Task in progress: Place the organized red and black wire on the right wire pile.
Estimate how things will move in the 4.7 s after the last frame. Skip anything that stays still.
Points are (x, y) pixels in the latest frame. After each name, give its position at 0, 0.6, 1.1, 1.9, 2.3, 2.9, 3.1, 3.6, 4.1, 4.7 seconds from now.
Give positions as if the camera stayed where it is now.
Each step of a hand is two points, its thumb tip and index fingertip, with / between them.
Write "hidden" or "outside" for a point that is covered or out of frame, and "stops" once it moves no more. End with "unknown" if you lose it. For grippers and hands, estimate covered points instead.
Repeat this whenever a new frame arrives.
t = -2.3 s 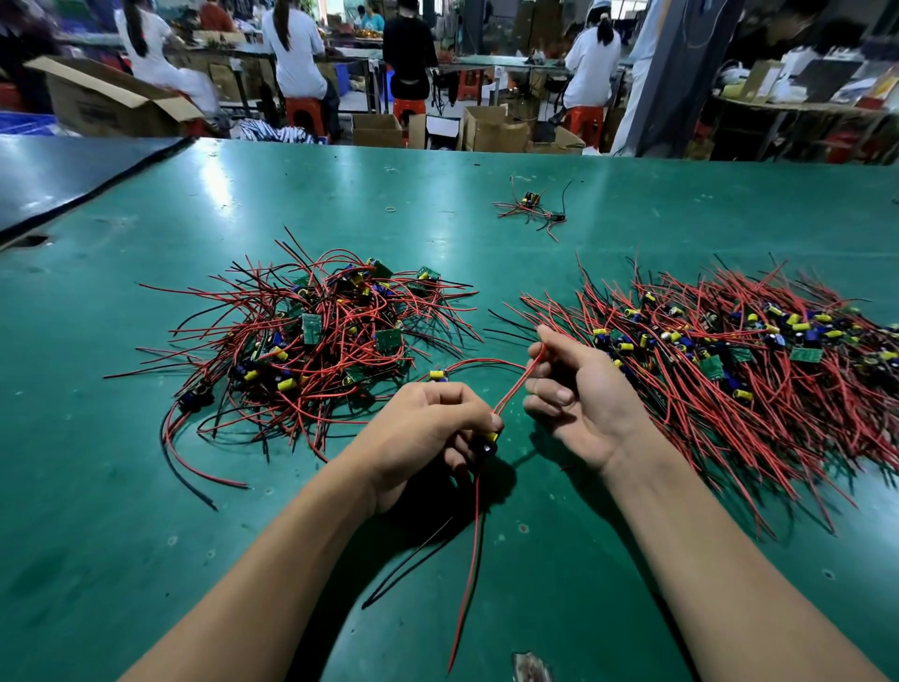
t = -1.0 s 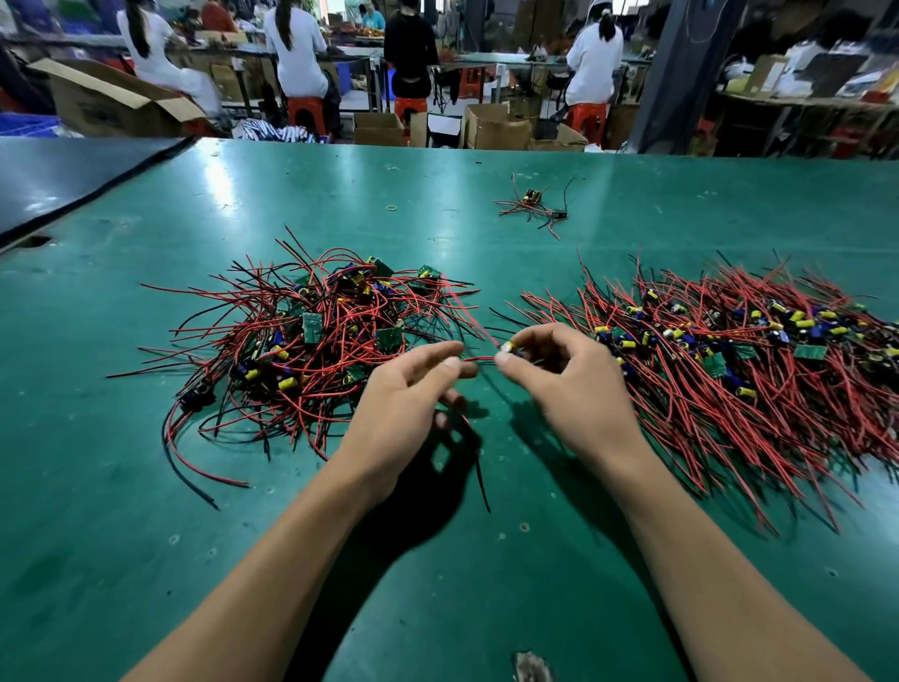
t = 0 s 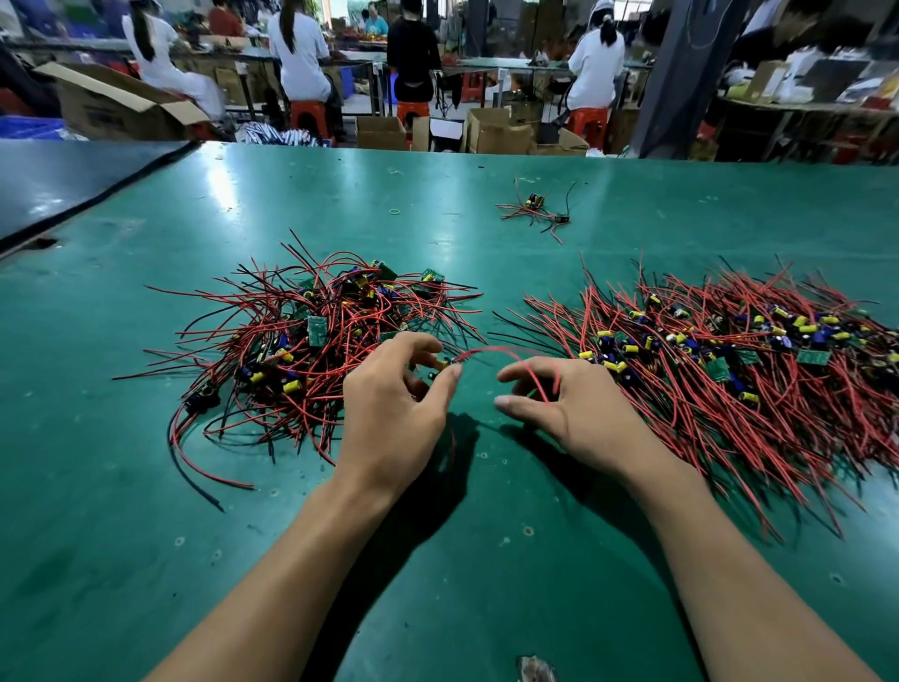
small circuit board with red and black wires: (438, 366) (483, 380) (494, 423) (481, 458) (477, 454) (471, 454) (473, 456) (469, 398) (456, 363) (488, 363)
left hand: (455, 365)/(441, 347) (500, 390)/(484, 368) (507, 392)/(503, 406) (512, 424)/(515, 438) (505, 417)/(503, 432) (510, 427)/(510, 439) (512, 427)/(512, 439) (466, 368)/(478, 365) (449, 347)/(456, 343) (472, 389)/(471, 342)
right hand: (496, 398)/(498, 381) (492, 352)/(489, 378) (496, 350)/(495, 379) (537, 333)/(549, 361) (498, 356)/(490, 376) (561, 311)/(562, 352) (559, 320)/(571, 355) (512, 349)/(505, 365) (486, 346)/(483, 370) (506, 343)/(499, 364)

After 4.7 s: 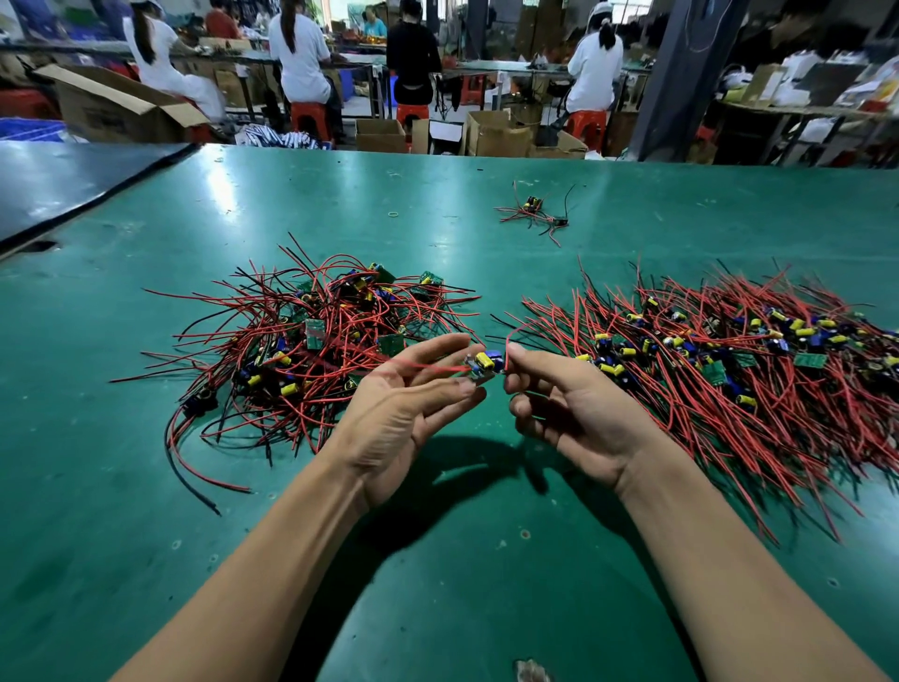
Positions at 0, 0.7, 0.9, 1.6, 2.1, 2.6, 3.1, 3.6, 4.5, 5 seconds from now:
small circuit board with red and black wires: (485, 366) (485, 414) (483, 438) (475, 444) (470, 450) (472, 454) (464, 444) (471, 455) (486, 389) (601, 362)
left hand: (469, 392)/(469, 345) (490, 403)/(466, 392) (497, 427)/(476, 407) (490, 418)/(479, 419) (490, 427)/(502, 430) (497, 433)/(506, 433) (493, 412)/(497, 420) (508, 422)/(512, 435) (433, 335)/(472, 342) (419, 374)/(395, 328)
right hand: (503, 347)/(496, 367) (470, 367)/(483, 396) (472, 386)/(490, 411) (471, 380)/(475, 394) (489, 379)/(481, 390) (520, 347)/(524, 371) (490, 362)/(485, 390) (548, 325)/(563, 356) (466, 393)/(477, 354) (577, 351)/(598, 323)

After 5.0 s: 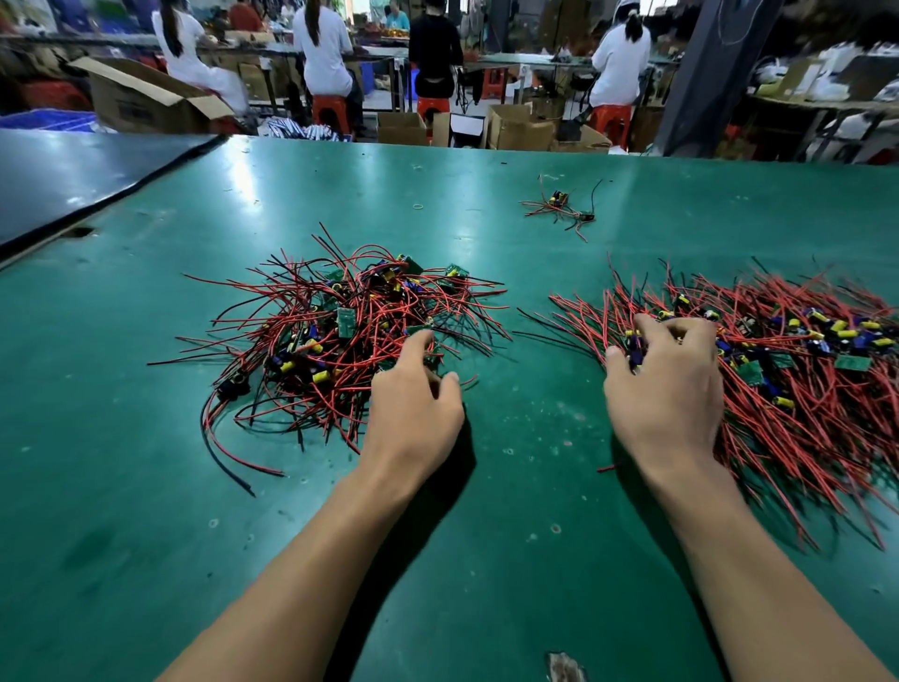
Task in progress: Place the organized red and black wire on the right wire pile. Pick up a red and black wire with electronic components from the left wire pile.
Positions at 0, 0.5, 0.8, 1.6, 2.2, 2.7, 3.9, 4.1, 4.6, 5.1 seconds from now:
small circuit board with red and black wires: hidden (429, 354) (439, 353) (543, 332) (517, 360) (517, 381) (523, 453) (517, 448) (507, 447) (513, 464)
left hand: (449, 365)/(425, 319) (439, 356)/(432, 340) (440, 359)/(432, 339) (477, 377)/(453, 306) (485, 349)/(493, 368) (522, 394)/(503, 362) (552, 427)/(551, 439) (541, 419)/(552, 435) (540, 409)/(548, 434) (554, 425)/(559, 455)
right hand: (609, 346)/(630, 319) (547, 380)/(555, 379) (535, 383)/(537, 384) (546, 345)/(554, 327) (527, 373)/(528, 354) (522, 352)/(516, 356) (530, 346)/(548, 377) (533, 338)/(542, 375) (534, 356)/(547, 358) (562, 328)/(587, 356)

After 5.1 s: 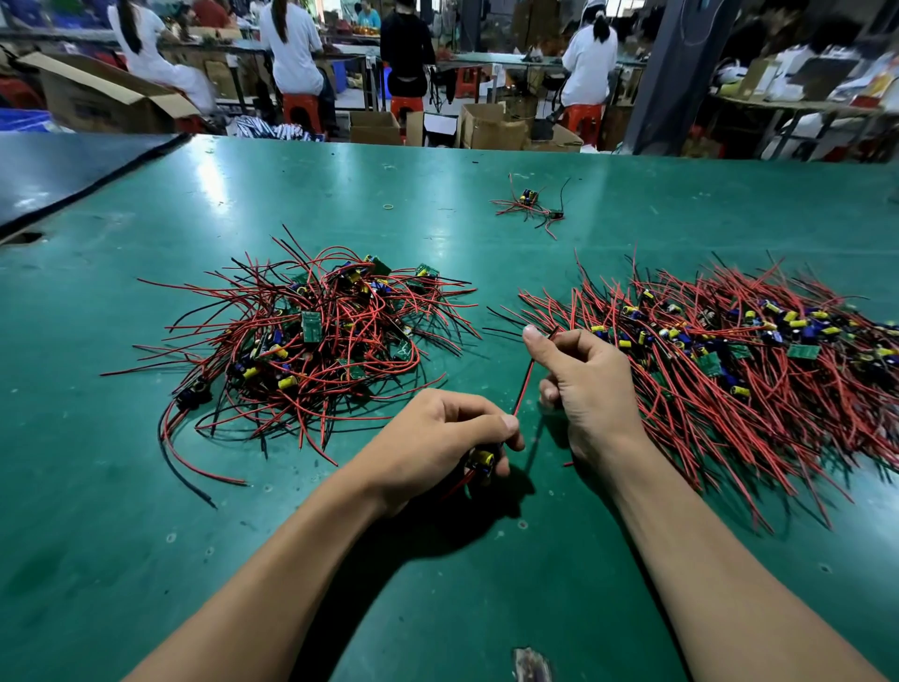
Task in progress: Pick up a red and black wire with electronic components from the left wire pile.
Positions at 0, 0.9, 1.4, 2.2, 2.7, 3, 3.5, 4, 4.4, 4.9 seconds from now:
small circuit board with red and black wires: (480, 463) (459, 368) (466, 331) (495, 401) (477, 442) (473, 462) (478, 468) (462, 457) (467, 461) (471, 377)
left hand: (519, 423)/(523, 452) (449, 345)/(462, 341) (471, 370)/(472, 334) (487, 397)/(518, 400) (489, 406)/(499, 426) (500, 428)/(501, 448) (507, 441)/(514, 453) (498, 433)/(499, 443) (501, 432)/(502, 445) (447, 351)/(469, 360)
right hand: (527, 326)/(552, 353) (456, 399)/(475, 405) (520, 314)/(502, 340) (494, 346)/(480, 360) (471, 376)/(466, 403) (493, 359)/(488, 383) (541, 319)/(532, 353) (518, 327)/(507, 356) (544, 305)/(520, 349) (458, 390)/(472, 372)

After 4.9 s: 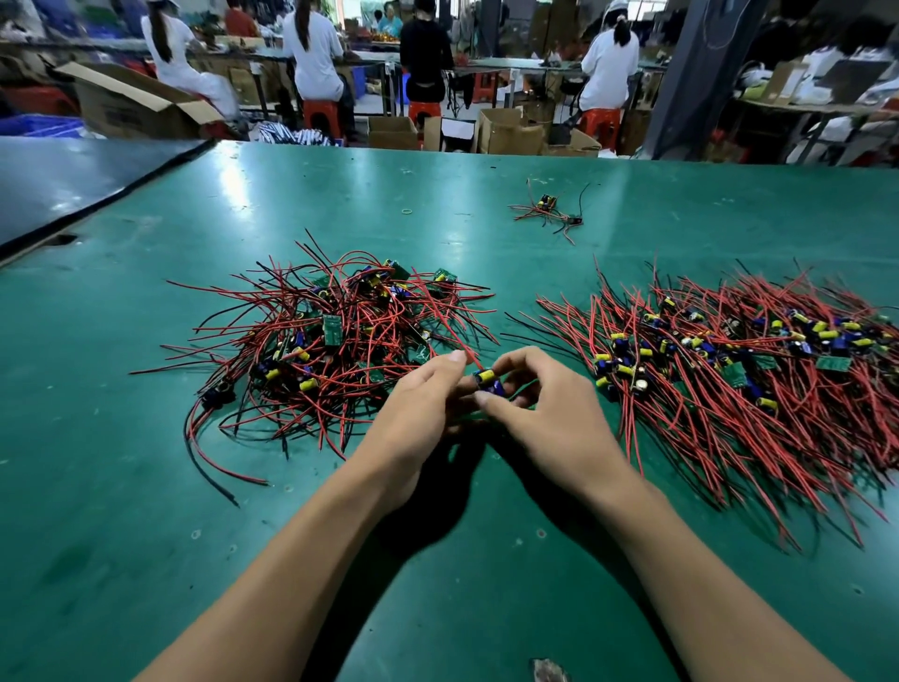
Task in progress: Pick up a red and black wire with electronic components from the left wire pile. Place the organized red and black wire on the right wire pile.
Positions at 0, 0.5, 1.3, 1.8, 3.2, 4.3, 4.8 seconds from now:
small circuit board with red and black wires: (489, 382) (578, 367) hidden hidden hidden hidden hidden
small circuit board with red and black wires: hidden hidden (429, 347) (557, 347) (526, 380) (498, 443) (494, 446)
left hand: (466, 357)/(487, 366) (422, 366)/(391, 329) (451, 378)/(449, 392) (533, 409)/(549, 435) (511, 386)/(539, 381) (518, 414)/(531, 438) (511, 412)/(530, 427)
right hand: (476, 396)/(490, 378) (547, 353)/(560, 331) (518, 390)/(531, 372) (524, 334)/(533, 330) (513, 355)/(498, 356) (530, 344)/(531, 366) (536, 334)/(522, 369)

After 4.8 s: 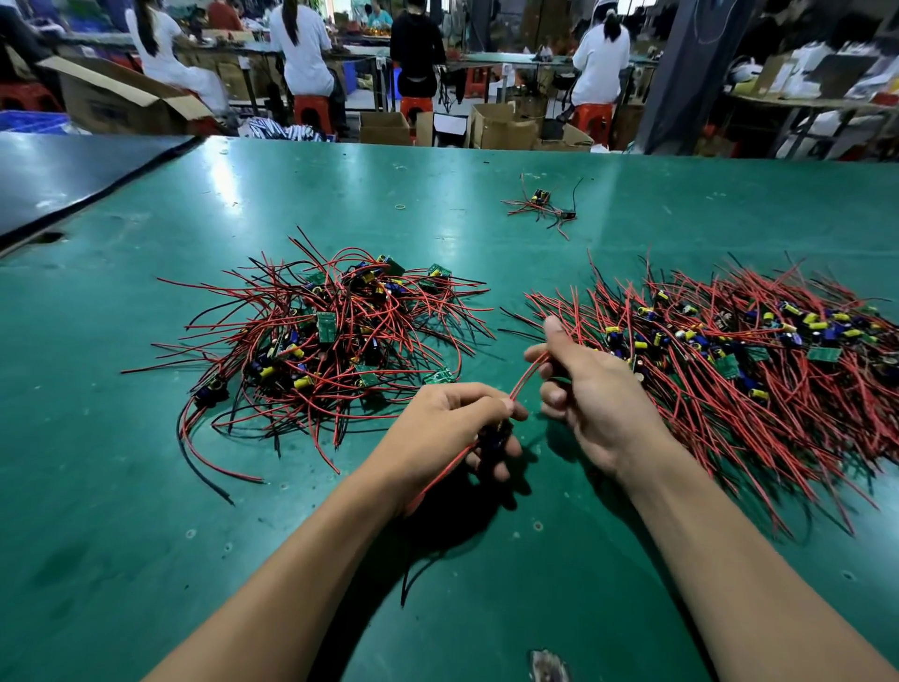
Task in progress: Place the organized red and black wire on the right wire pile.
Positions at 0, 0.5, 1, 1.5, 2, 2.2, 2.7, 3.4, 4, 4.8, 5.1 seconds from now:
small circuit board with red and black wires: (492, 440) (488, 449) (493, 456) (450, 356) (451, 358) (470, 353) (495, 357) (494, 412) (479, 426) (481, 434) (485, 438)
left hand: (508, 406)/(527, 421) (517, 419)/(527, 445) (520, 416)/(530, 435) (438, 323)/(436, 331) (446, 325)/(453, 337) (456, 330)/(463, 334) (493, 370)/(503, 358) (499, 394)/(496, 385) (498, 405)/(500, 419) (496, 404)/(506, 418) (504, 409)/(509, 423)
right hand: (532, 328)/(519, 362) (548, 322)/(541, 357) (567, 315)/(544, 351) (434, 406)/(467, 404) (439, 396)/(462, 379) (487, 342)/(483, 369) (522, 332)/(510, 349) (496, 364)/(498, 364) (513, 367)/(514, 362) (506, 372)/(498, 376) (544, 351)/(537, 364)

